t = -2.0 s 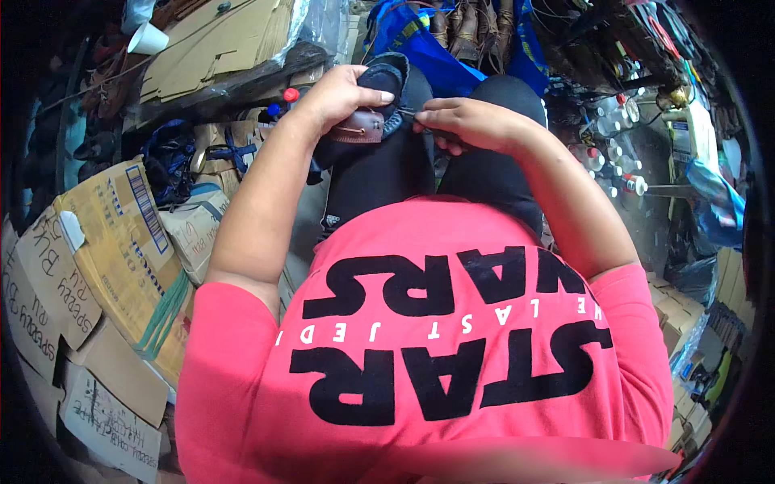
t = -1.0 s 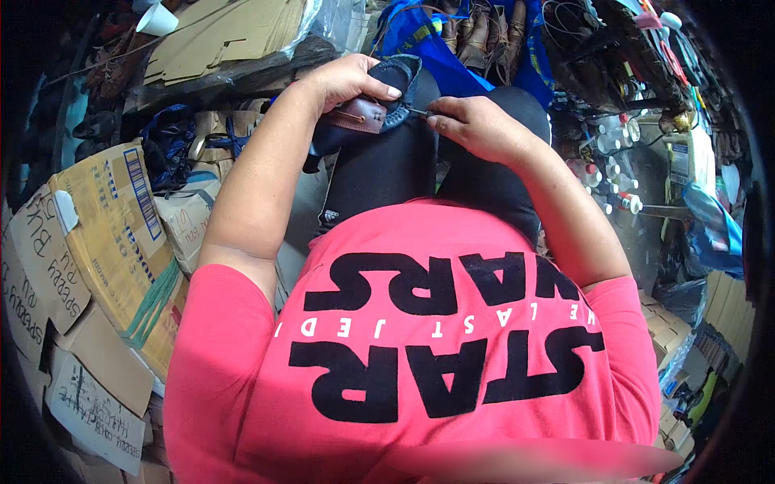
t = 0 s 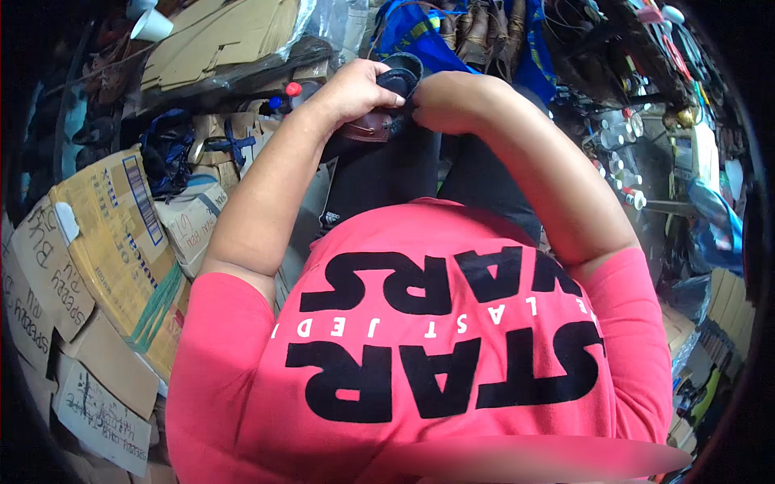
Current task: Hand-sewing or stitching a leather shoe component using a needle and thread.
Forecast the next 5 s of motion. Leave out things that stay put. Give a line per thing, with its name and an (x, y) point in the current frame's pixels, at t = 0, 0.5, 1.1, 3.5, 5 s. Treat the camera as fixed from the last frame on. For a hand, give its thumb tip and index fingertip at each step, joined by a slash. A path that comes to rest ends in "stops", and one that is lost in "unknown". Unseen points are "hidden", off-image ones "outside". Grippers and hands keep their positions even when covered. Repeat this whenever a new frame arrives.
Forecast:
brown and black leather shoe upper: (387, 102) (356, 97) (315, 96) (478, 126) (518, 147)
metal-tipped stitching awl: (412, 106) (415, 125) hidden hidden hidden
long dark thread: hidden (372, 113) (372, 113) (471, 147) (519, 159)
left hand: (396, 105)/(396, 96) (368, 133)/(361, 113) (311, 128)/(307, 94) (449, 154)/(470, 138) (514, 149)/(510, 136)
right hand: (419, 117)/(427, 118) (427, 127)/(425, 131) (577, 88)/(590, 86) (698, 362)/(700, 364) (541, 146)/(544, 159)

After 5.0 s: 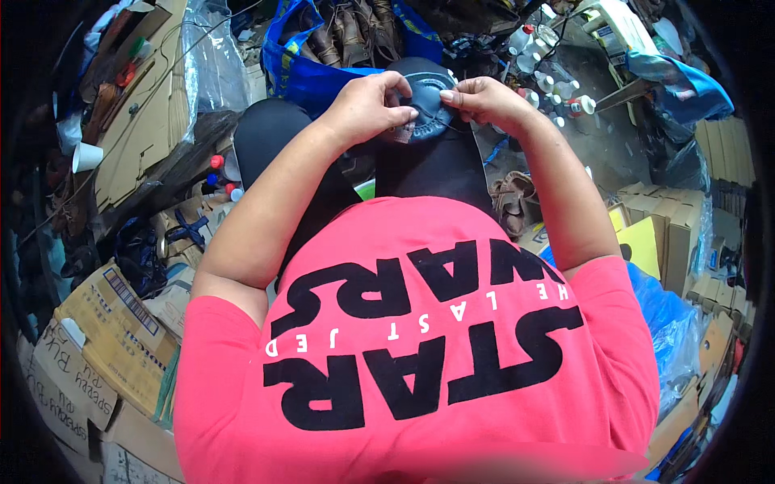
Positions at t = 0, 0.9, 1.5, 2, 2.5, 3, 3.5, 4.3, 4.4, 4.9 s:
brown and black leather shoe upper: (418, 111) (382, 123) (371, 114) (359, 121) (374, 121) (382, 125) (379, 127) (386, 119) stops
long dark thread: (443, 123) hidden hidden hidden (268, 195) (304, 168) (326, 172) (345, 186) (297, 142) (344, 179)
steel sewing needle: hidden hidden hidden hidden hidden (405, 88) (401, 79) (430, 65) (436, 48) (425, 78)
right hand: (438, 99)/(451, 110) (414, 103)/(426, 100) (390, 95)/(401, 86) (376, 104)/(389, 90) (400, 105)/(420, 98) (406, 106)/(417, 84) (400, 99)/(409, 84) (451, 70)/(435, 61) (453, 56)/(436, 37) (448, 87)/(434, 81)

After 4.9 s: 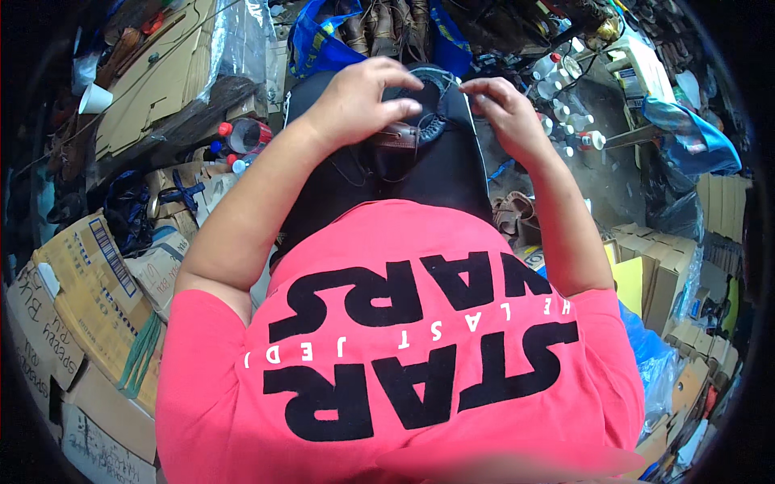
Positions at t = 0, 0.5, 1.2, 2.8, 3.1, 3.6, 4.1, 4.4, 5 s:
long dark thread: (351, 169) (350, 171) (345, 175) (340, 167) (342, 149) (343, 142) (340, 157) (338, 175) (354, 186)
steel sewing needle: (453, 83) (451, 112) (444, 112) (445, 115) (441, 115) (437, 113) (440, 113) (440, 117) (432, 113)
left hand: (413, 108)/(413, 87) (434, 106)/(442, 97) (433, 105)/(444, 99) (420, 109)/(437, 103) (416, 109)/(432, 103) (413, 109)/(434, 103) (424, 110)/(437, 99) (429, 108)/(438, 97) (417, 116)/(410, 95)
right hand: (474, 96)/(462, 88) (476, 117)/(467, 113) (472, 123)/(459, 113) (474, 120)/(462, 111) (471, 121)/(460, 114) (468, 119)/(454, 113) (465, 115)/(451, 110) (467, 122)/(450, 114) (462, 122)/(451, 113)

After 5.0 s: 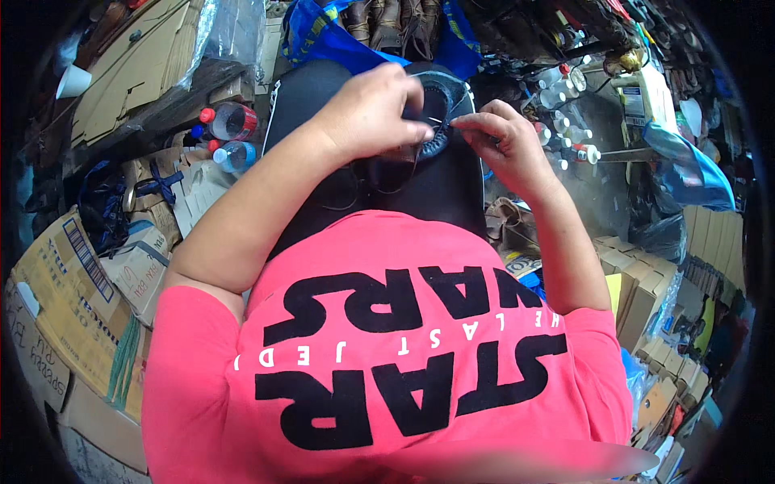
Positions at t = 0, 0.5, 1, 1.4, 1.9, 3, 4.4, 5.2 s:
brown and black leather shoe upper: (424, 128) (413, 126) (421, 126) (411, 114) (415, 119) (418, 118) (422, 119) (426, 119)
long dark thread: (345, 194) (342, 195) (337, 194) (327, 197) (383, 100) (304, 100) (308, 93) (464, 124)
steel sewing needle: hidden hidden hidden hidden hidden (433, 110) (446, 109) (478, 115)
left hand: (421, 124)/(416, 100) (358, 102)/(393, 90) (384, 140)/(380, 114) (385, 92)/(380, 101) (290, 95)/(325, 70) (404, 107)/(417, 101) (424, 114)/(426, 101) (419, 105)/(418, 98)
right hand: (468, 137)/(459, 125) (461, 155)/(452, 130) (458, 125)/(462, 107) (439, 96)/(444, 90) (458, 122)/(459, 111) (469, 117)/(453, 109) (452, 118)/(447, 101) (491, 136)/(492, 136)

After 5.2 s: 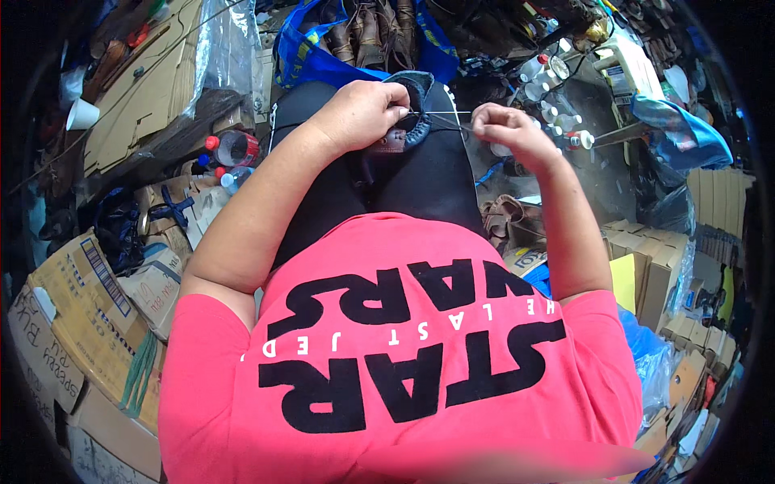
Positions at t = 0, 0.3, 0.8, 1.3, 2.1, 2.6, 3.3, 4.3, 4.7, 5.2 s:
long dark thread: (446, 122) (445, 110) (391, 113) (428, 117) (415, 104) (327, 121) (351, 120) (401, 119) (397, 120) (375, 90)
steel sewing needle: (458, 113) (467, 74) hidden hidden hidden hidden hidden hidden hidden hidden
left hand: (401, 111)/(401, 105) (404, 111)/(402, 106) (350, 114)/(347, 109) (420, 106)/(414, 119) (337, 132)/(346, 101) (246, 96)/(242, 81) (422, 118)/(418, 108) (412, 108)/(427, 93) (340, 134)/(342, 121) (291, 48)/(308, 67)
right hand: (473, 129)/(474, 130) (471, 83)/(473, 79) (473, 111)/(472, 111) (462, 70)/(442, 82) (447, 138)/(442, 119) (518, 132)/(509, 127) (446, 126)/(441, 118) (437, 124)/(429, 119) (439, 117)/(433, 116) (437, 144)/(448, 125)

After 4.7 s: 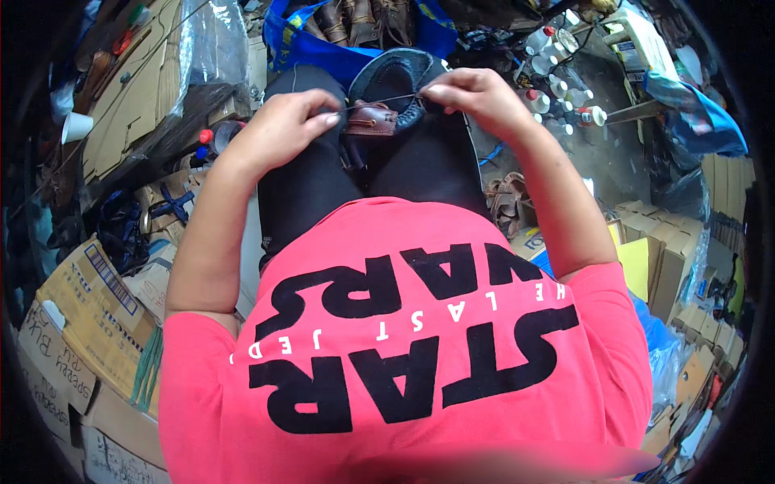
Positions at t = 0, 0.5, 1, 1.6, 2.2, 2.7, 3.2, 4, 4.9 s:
long dark thread: (387, 99) (359, 69) (378, 83) (378, 87) (282, 116) (284, 98) (271, 97) (417, 112) (269, 90)
steel sewing needle: hidden hidden hidden hidden hidden hidden (419, 108) (418, 105) (398, 107)
left hand: (327, 117)/(330, 103) (264, 37)/(285, 53) (265, 17)/(269, 49) (218, 60)/(231, 78) (395, 150)/(396, 120) (413, 97)/(409, 74) (403, 99)/(411, 87) (400, 100)/(414, 89) (380, 85)/(400, 65)
right hand: (432, 93)/(427, 92) (432, 122)/(443, 101) (502, 49)/(491, 68) (509, 96)/(495, 94) (418, 88)/(438, 79) (414, 119)/(428, 122) (442, 121)/(433, 110) (435, 111)/(429, 103) (423, 114)/(417, 101)

